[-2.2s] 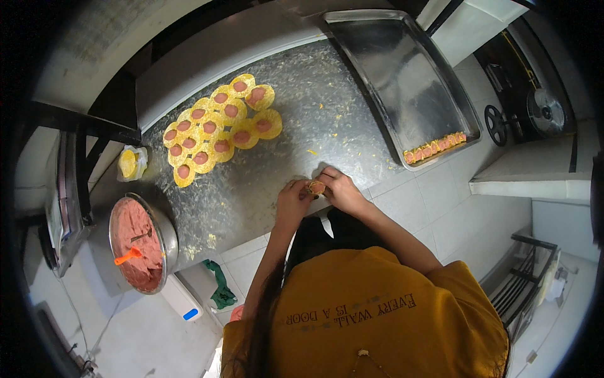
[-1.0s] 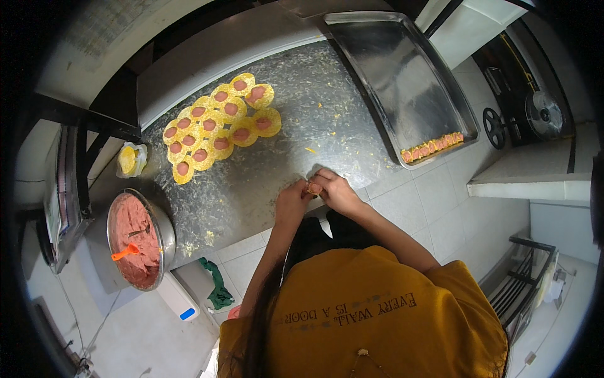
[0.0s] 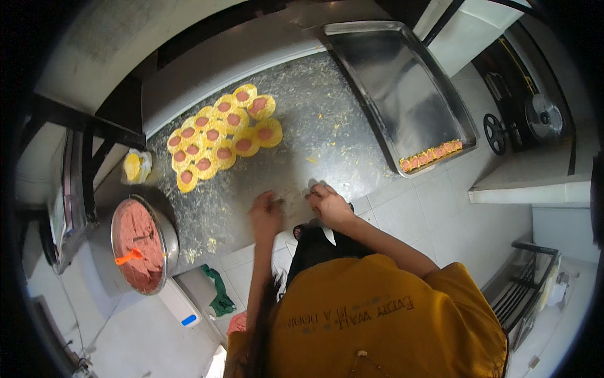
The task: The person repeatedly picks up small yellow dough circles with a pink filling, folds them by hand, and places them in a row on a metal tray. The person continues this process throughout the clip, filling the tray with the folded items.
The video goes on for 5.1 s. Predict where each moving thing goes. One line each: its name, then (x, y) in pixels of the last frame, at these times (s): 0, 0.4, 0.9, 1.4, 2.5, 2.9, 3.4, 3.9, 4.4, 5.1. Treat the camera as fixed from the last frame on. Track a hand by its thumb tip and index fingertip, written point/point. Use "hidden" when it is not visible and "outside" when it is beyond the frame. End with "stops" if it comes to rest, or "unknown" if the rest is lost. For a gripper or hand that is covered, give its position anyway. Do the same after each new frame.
yellow dumpling with pink filling: (312, 197) (442, 139) (454, 140) (455, 143) (461, 142) stops
yellow dumpling with pink filling: (187, 178) (187, 178) (187, 178) (187, 178) (186, 182) (200, 191) (304, 193) (305, 194) (308, 191) (312, 201)
left hand: (275, 204)/(272, 195) (184, 198)/(181, 201) (177, 197)/(175, 203) (179, 194)/(177, 200) (183, 191)/(180, 202) (181, 202)/(187, 194) (291, 197)/(292, 188) (298, 201)/(297, 193) (301, 204)/(297, 191) (308, 209)/(305, 197)
right hand: (317, 208)/(309, 198) (438, 152)/(437, 134) (454, 146)/(451, 140) (453, 147)/(449, 139) (462, 140)/(460, 113) (356, 203)/(342, 177) (315, 185)/(311, 184) (315, 197)/(312, 188) (323, 192)/(319, 186) (320, 203)/(312, 194)

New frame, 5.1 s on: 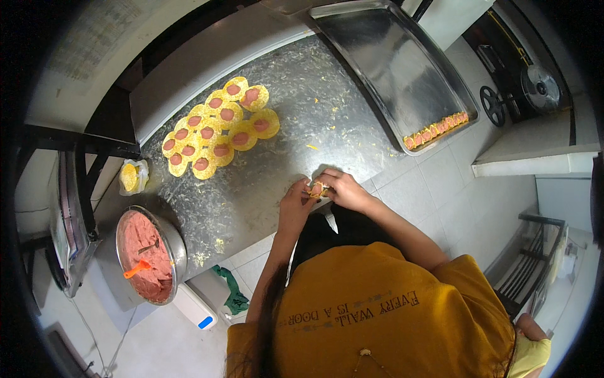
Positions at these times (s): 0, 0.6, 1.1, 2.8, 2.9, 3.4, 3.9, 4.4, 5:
yellow dumpling with pink filling: (318, 189) (320, 193) (317, 192) hidden hidden (435, 135) (467, 107) (462, 114) (463, 115)
left hand: (314, 197)/(310, 185) (318, 201)/(312, 192) (315, 197)/(311, 188) (289, 168)/(288, 162) (290, 166)/(288, 160) (288, 167)/(285, 163) (299, 176)/(295, 174) stops
right hand: (327, 190)/(317, 181) (327, 195)/(318, 184) (325, 200)/(321, 183) (308, 175)/(307, 171) (312, 173)/(311, 169) (420, 143)/(422, 129) (466, 112)/(464, 108) (460, 116)/(456, 113) (469, 130)/(453, 115)

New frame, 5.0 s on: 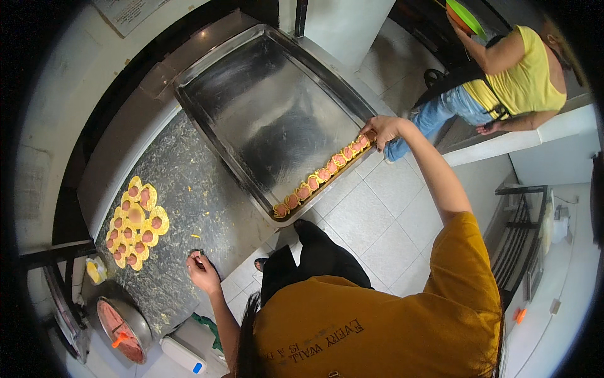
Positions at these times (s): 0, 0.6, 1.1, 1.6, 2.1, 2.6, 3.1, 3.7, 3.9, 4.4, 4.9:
left hand: (200, 254)/(198, 254) (272, 241)/(254, 211) (291, 227)/(276, 195) (295, 224)/(282, 198) (300, 221)/(289, 196) (308, 218)/(292, 187) (310, 214)/(300, 182) (314, 209)/(306, 173) (316, 210)/(309, 174) (312, 212)/(305, 177) (316, 206)/(308, 171)
right hand: (384, 151)/(362, 136) (315, 208)/(286, 186) (310, 216)/(284, 198) (313, 213)/(295, 195) (329, 201)/(305, 179) (324, 203)/(300, 181) (326, 209)/(328, 197) (337, 204)/(334, 188) (337, 200)/(337, 189) (334, 204)/(329, 189) (345, 195)/(350, 182)

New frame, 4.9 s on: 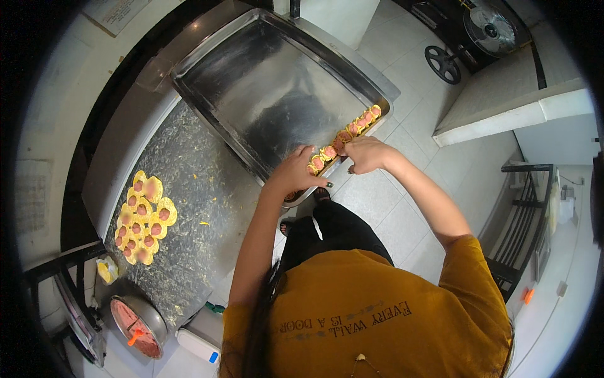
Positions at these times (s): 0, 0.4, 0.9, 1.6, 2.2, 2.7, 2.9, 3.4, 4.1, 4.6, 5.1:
left hand: (324, 184)/(314, 150) (328, 180)/(319, 147) (330, 179)/(323, 147) (335, 172)/(327, 142) (333, 144)/(329, 133) (336, 131)/(330, 132) (338, 130)/(329, 130) (339, 130)/(335, 134) (342, 121)/(339, 127) (345, 119)/(341, 126) (347, 115)/(345, 123)
right hand: (353, 172)/(356, 159) (347, 176)/(345, 164) (355, 168)/(344, 151) (355, 164)/(347, 155) (378, 147)/(375, 143) (361, 153)/(354, 150) (361, 153)/(348, 145) (377, 142)/(366, 136) (369, 147)/(356, 141) (373, 140)/(367, 139) (382, 134)/(376, 129)

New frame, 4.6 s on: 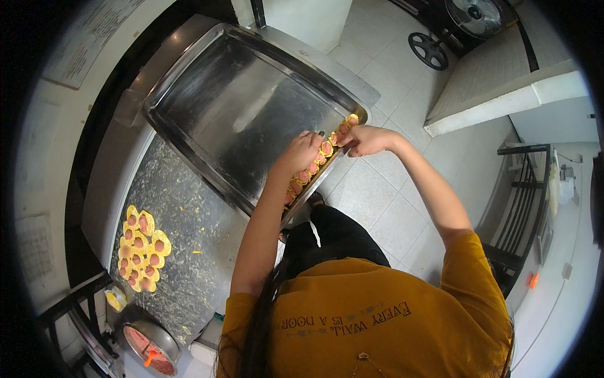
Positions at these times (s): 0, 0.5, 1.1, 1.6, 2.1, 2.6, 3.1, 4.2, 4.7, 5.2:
yellow dumpling with pink filling: (156, 260) (156, 260) (156, 260) (156, 260) (156, 260) (156, 260) (156, 260) (185, 266) (184, 256) (181, 253)
large rectangular metal tray: (255, 123) (255, 123) (255, 123) (255, 123) (255, 123) (255, 123) (246, 127) (231, 130) stops
left hand: (320, 134)/(318, 139) (323, 129)/(323, 134) (327, 126)/(326, 138) (335, 115)/(336, 129) (332, 117)/(329, 127) (273, 141)/(283, 142) (203, 235)/(207, 226) (199, 269)/(190, 269) (194, 258)/(187, 252) (187, 252)/(182, 247)
right hand: (351, 153)/(346, 151) (361, 145)/(355, 139) (354, 149)/(347, 146) (365, 139)/(361, 135) (359, 129)/(358, 126) (350, 126)/(342, 121) (352, 113)/(338, 106) (196, 242)/(191, 238) (196, 242)/(188, 239) (192, 235)/(185, 234)

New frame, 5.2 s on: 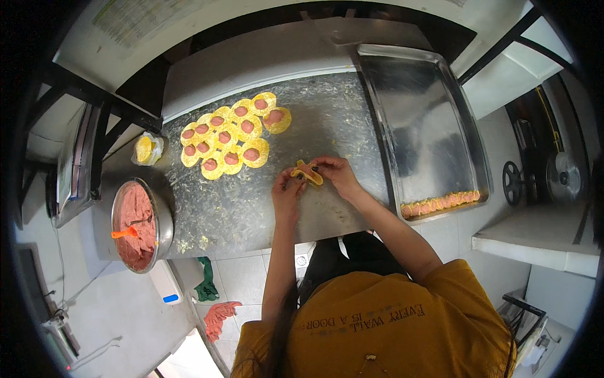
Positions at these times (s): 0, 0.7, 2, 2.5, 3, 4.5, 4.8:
yellow dumpling with pink filling: (308, 173) (330, 199) (334, 204) (336, 206) (337, 206) (488, 183) (485, 187)
left hand: (298, 177)/(294, 169) (322, 207)/(316, 195) (329, 210)/(327, 199) (331, 209)/(327, 202) (330, 209)/(328, 198) (318, 222)/(320, 213) (346, 230)/(347, 221)
right hand: (318, 169)/(311, 163) (337, 198)/(330, 187) (340, 206)/(335, 199) (340, 206)/(337, 198) (342, 206)/(336, 197) (479, 186)/(478, 182) (474, 192)/(472, 190)

